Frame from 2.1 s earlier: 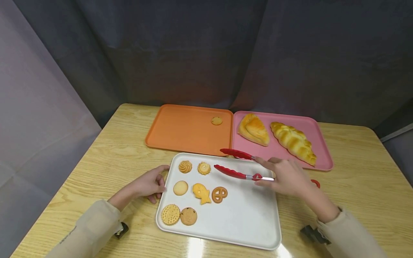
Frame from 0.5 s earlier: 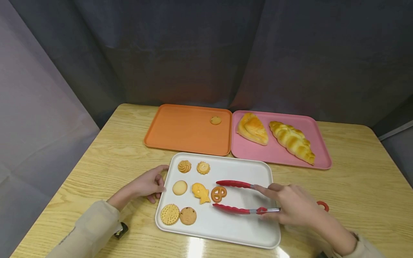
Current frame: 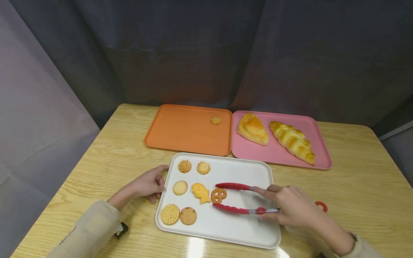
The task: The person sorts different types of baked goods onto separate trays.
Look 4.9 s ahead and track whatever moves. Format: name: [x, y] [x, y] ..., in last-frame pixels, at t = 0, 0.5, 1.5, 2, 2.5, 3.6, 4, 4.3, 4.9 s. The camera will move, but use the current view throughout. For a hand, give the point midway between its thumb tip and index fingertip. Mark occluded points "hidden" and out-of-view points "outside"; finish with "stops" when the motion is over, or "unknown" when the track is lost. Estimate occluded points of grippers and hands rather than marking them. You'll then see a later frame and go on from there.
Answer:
red kitchen tongs: [259, 203] [261, 202] [259, 186] [256, 174] [254, 164] [245, 142] [243, 140] [243, 139] [246, 145]
pretzel-shaped cookie: [219, 195] [219, 194] [219, 179] [217, 166] [216, 156] [215, 136] stops
right hand: [260, 202] [261, 201] [259, 187] [257, 174] [255, 165] [248, 143] [245, 141] [246, 141] [247, 146]

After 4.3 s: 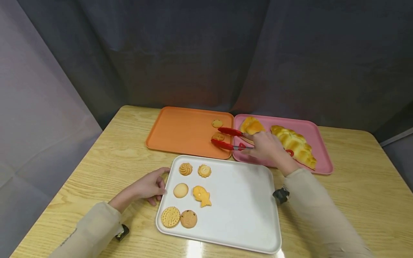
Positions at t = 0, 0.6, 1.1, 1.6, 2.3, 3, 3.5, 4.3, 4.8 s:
red kitchen tongs: [244, 142] [247, 148] [247, 157] [247, 165] [241, 172] [235, 174] [236, 172] [242, 159] [245, 152]
scalloped flower cookie: [205, 171] [205, 171] [205, 171] [205, 171] [205, 171] [204, 171] [205, 167] [211, 152] [216, 146]
right hand: [247, 144] [248, 150] [249, 158] [249, 166] [243, 173] [238, 175] [239, 173] [244, 160] [247, 154]

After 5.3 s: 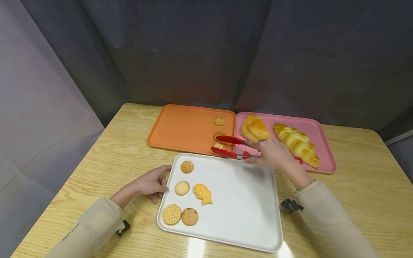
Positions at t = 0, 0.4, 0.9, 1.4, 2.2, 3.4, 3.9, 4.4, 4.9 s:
red kitchen tongs: [247, 150] [249, 157] [251, 166] [251, 179] [250, 196] [246, 187] [243, 173] [243, 160] [242, 147]
fish-shaped cookie: [203, 193] [203, 193] [203, 193] [203, 193] [203, 193] [205, 184] [205, 169] [206, 155] [208, 141]
right hand: [249, 153] [252, 158] [253, 168] [253, 179] [251, 195] [247, 187] [246, 173] [245, 162] [245, 149]

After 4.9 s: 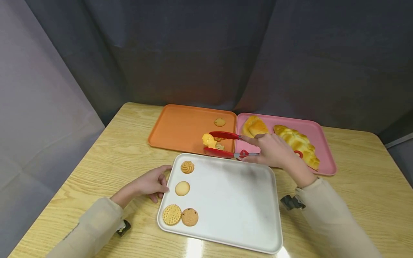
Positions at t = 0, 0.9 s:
red kitchen tongs: [243, 148] [235, 127]
fish-shaped cookie: [209, 141] [206, 118]
right hand: [246, 150] [239, 130]

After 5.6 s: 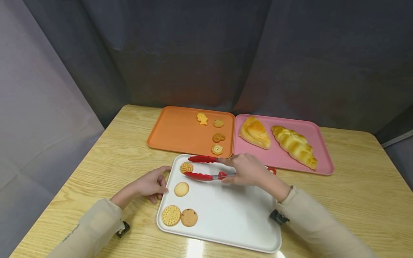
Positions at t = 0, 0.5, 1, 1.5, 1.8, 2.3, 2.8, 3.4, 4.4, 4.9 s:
red kitchen tongs: [222, 170] [219, 169] [220, 166] [222, 161] [224, 156] [225, 147] [225, 141] [226, 139] [229, 145] [232, 151]
swirl butter cookie: [187, 168] [187, 167] [187, 163] [189, 156] [193, 150] [196, 141] [199, 134] stops
right hand: [226, 171] [223, 170] [224, 167] [226, 162] [228, 157] [229, 149] [229, 142] [229, 141] [232, 146] [235, 152]

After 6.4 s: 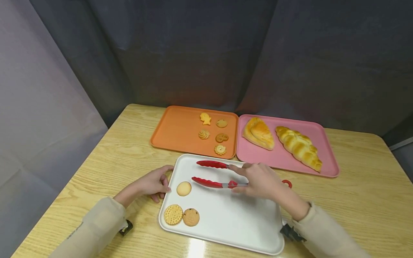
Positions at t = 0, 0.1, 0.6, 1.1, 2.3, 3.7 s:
red kitchen tongs: [232, 178] [231, 180] [224, 189] [219, 191] [222, 185] [229, 162]
plain pale round cookie: [184, 188] [184, 188] [184, 188] [184, 188] [186, 183] [197, 155]
right hand: [235, 178] [234, 180] [227, 188] [222, 190] [224, 186] [232, 162]

